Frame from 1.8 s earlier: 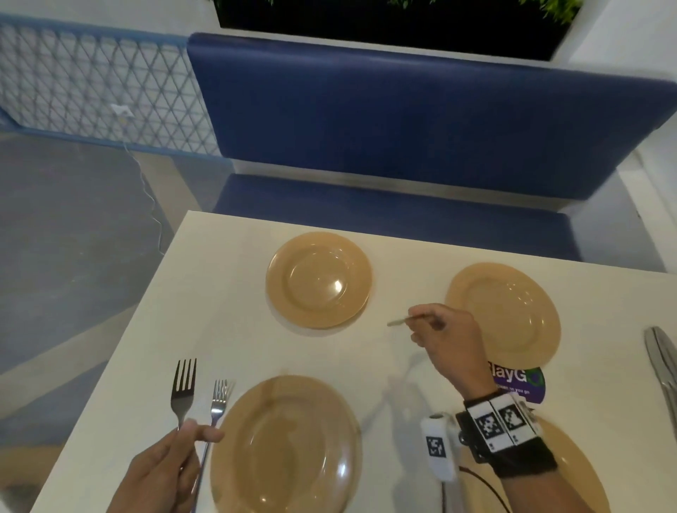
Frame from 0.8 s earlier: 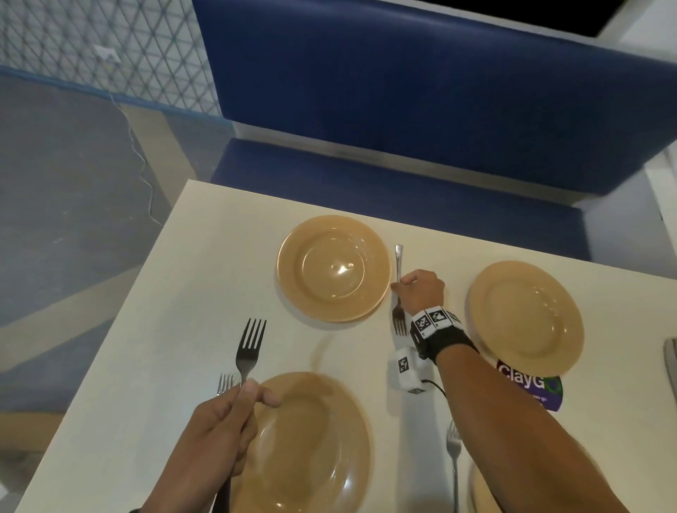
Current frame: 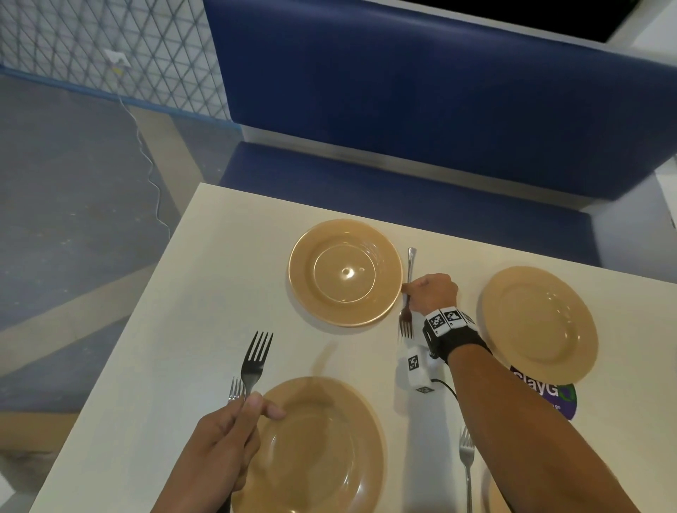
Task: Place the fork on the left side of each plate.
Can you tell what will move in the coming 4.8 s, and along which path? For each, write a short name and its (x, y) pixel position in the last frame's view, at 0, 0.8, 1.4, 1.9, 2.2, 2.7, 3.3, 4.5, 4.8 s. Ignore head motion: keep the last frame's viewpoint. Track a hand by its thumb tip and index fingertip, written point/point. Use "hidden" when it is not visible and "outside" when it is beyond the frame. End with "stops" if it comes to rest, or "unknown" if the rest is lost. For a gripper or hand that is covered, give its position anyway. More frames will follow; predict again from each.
metal fork: (246, 393) (380, 394) (614, 405) (629, 371) (603, 351) (595, 349) (595, 345) (610, 345) (610, 345)
left hand: (260, 392)/(284, 423) (386, 404)/(404, 444) (619, 377)/(609, 376) (649, 328)/(635, 312) (617, 311)/(607, 300) (593, 318)/(603, 316) (587, 322)/(596, 313) (620, 326)/(624, 319) outside
right hand: (403, 289)/(408, 299) (386, 370)/(382, 362) (644, 444)/(634, 442) (638, 380)/(637, 384) (605, 359)/(615, 364) (595, 349)/(607, 354) (595, 348)/(606, 356) (628, 343)/(627, 354) outside

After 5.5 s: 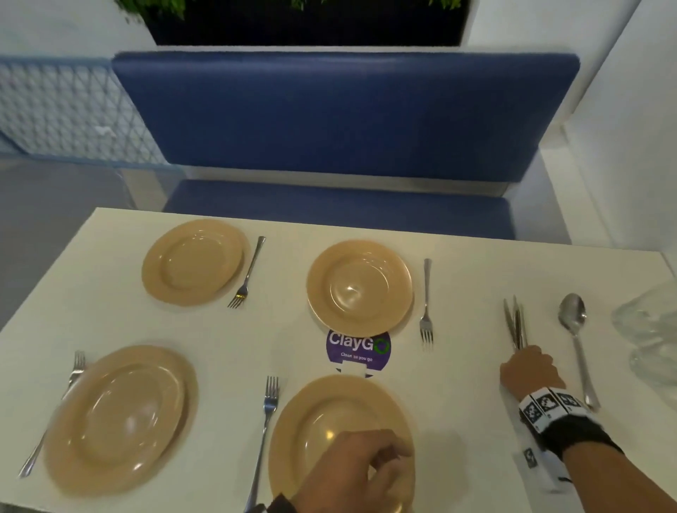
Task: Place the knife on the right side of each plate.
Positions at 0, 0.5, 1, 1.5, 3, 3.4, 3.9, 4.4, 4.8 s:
table knife: hidden hidden (298, 455) (464, 488) (429, 481) stops
table knife: (521, 349) (435, 401) (284, 428) (234, 418) (216, 481) (213, 477) (213, 476) (207, 480) (205, 468)
left hand: (403, 461)/(415, 455) (391, 400)/(403, 401) (305, 402)/(325, 405) (256, 384)/(254, 408) (229, 446)/(238, 452) (225, 442)/(235, 449) (224, 441)/(236, 447) (219, 444)/(231, 451) (214, 434)/(229, 455)
right hand: (514, 364)/(526, 368) (418, 399)/(415, 408) (289, 423)/(278, 426) (457, 492)/(447, 490) (415, 482)/(434, 469) (417, 481)/(433, 469) (414, 482)/(432, 470) (428, 486)/(451, 476) outside

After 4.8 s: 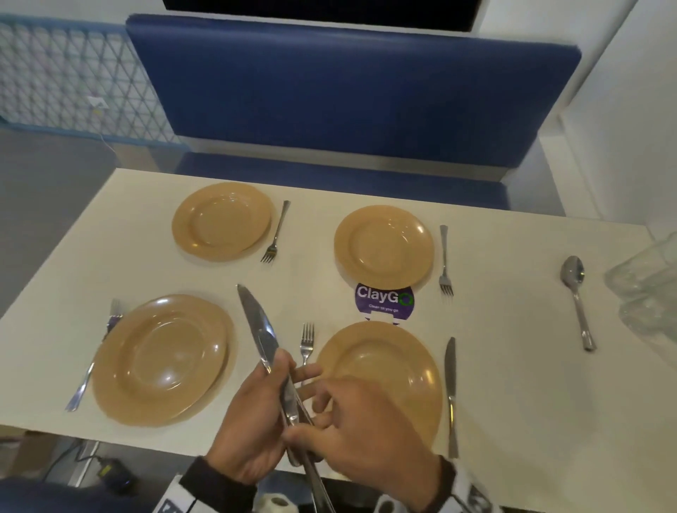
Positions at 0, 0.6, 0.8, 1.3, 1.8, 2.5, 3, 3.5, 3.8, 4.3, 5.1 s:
table knife: (289, 397) (219, 358) (255, 374) (242, 379) (244, 380) (245, 381) (254, 366) stops
table knife: hidden hidden hidden hidden hidden hidden hidden (75, 319) (102, 291) (69, 254) (153, 224)
table knife: (276, 376) (67, 303) (9, 307) outside outside (0, 324) outside (63, 333) (34, 346) (27, 237) (147, 191)
left hand: (283, 347)/(297, 365) (77, 286)/(85, 298) (29, 288)/(26, 301) (13, 305)/(15, 321) (15, 302)/(19, 320) (18, 304)/(22, 323) (23, 304)/(23, 322) (71, 331)/(103, 346) (44, 346)/(78, 368) (52, 221)/(61, 232) (162, 200)/(158, 202)
right hand: (287, 434)/(321, 419) (193, 375)/(189, 364) (240, 376)/(228, 378) (225, 376)/(235, 371) (223, 382)/(241, 361) (222, 382)/(242, 361) (217, 384)/(248, 360) (63, 286)/(94, 313) (124, 242)/(120, 264) (90, 268)/(75, 264) (137, 247)/(149, 246)

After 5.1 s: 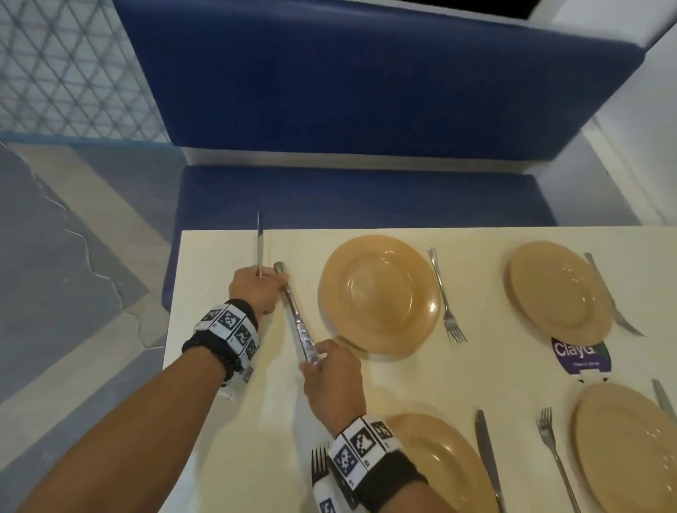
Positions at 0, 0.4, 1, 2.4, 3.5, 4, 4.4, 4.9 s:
table knife: (297, 316) (310, 307) stops
table knife: (260, 264) (285, 249) (290, 251) (545, 390) (490, 306) (489, 301) stops
left hand: (286, 275)/(280, 278) (309, 262)/(293, 261) (318, 270)/(297, 267) (531, 394)/(525, 405) (488, 267)/(473, 253) (494, 275)/(469, 253) (492, 270)/(469, 251) (492, 270)/(467, 251)
right hand: (304, 360)/(311, 351) (306, 344)/(319, 337) (306, 347)/(317, 340) (648, 391)/(583, 395) (508, 345)/(511, 342) (505, 335)/(509, 331) (505, 330)/(506, 332) (506, 329)/(508, 329)

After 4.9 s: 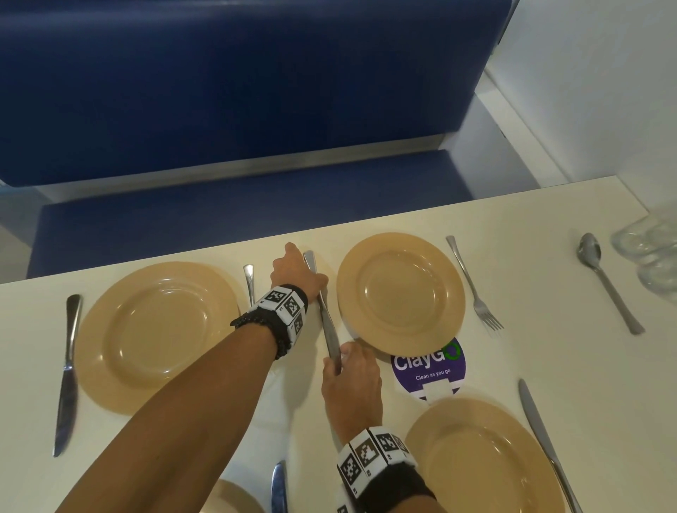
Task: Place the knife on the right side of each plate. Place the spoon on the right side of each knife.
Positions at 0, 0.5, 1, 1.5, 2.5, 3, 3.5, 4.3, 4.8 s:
metal spoon: hidden hidden hidden hidden hidden outside (592, 463) (581, 466) (582, 468)
metal spoon: (608, 282) (608, 282) (608, 282) (609, 280) outside outside outside outside outside
left hand: (326, 277)/(299, 259) (324, 272)/(290, 261) (427, 288)/(400, 308) outside outside outside outside outside outside
right hand: (329, 351)/(337, 349) (328, 358)/(340, 349) (460, 337)/(459, 352) (599, 292)/(621, 298) outside outside (592, 468)/(602, 482) (578, 468)/(594, 486) (615, 470)/(630, 482)

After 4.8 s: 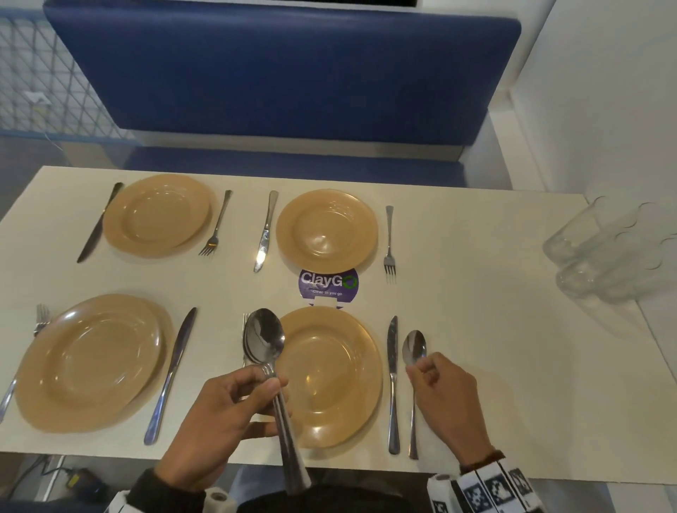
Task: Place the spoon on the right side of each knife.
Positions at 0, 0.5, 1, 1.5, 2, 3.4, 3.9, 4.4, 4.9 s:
metal spoon: hidden (234, 371) (193, 368) (188, 374) (187, 374) (192, 358) stops
metal spoon: hidden hidden hidden hidden hidden outside outside outside (71, 229)
metal spoon: (276, 391) (172, 370) outside outside outside outside outside outside (27, 171)
left hand: (285, 382)/(288, 388) (228, 361)/(232, 376) outside outside outside outside outside outside (88, 192)/(87, 196)
right hand: (407, 365)/(412, 373) (229, 386)/(231, 376) (193, 373)/(196, 382) (189, 377)/(195, 378) (192, 374)/(191, 377) outside/(6, 320) outside outside (63, 231)/(71, 231)

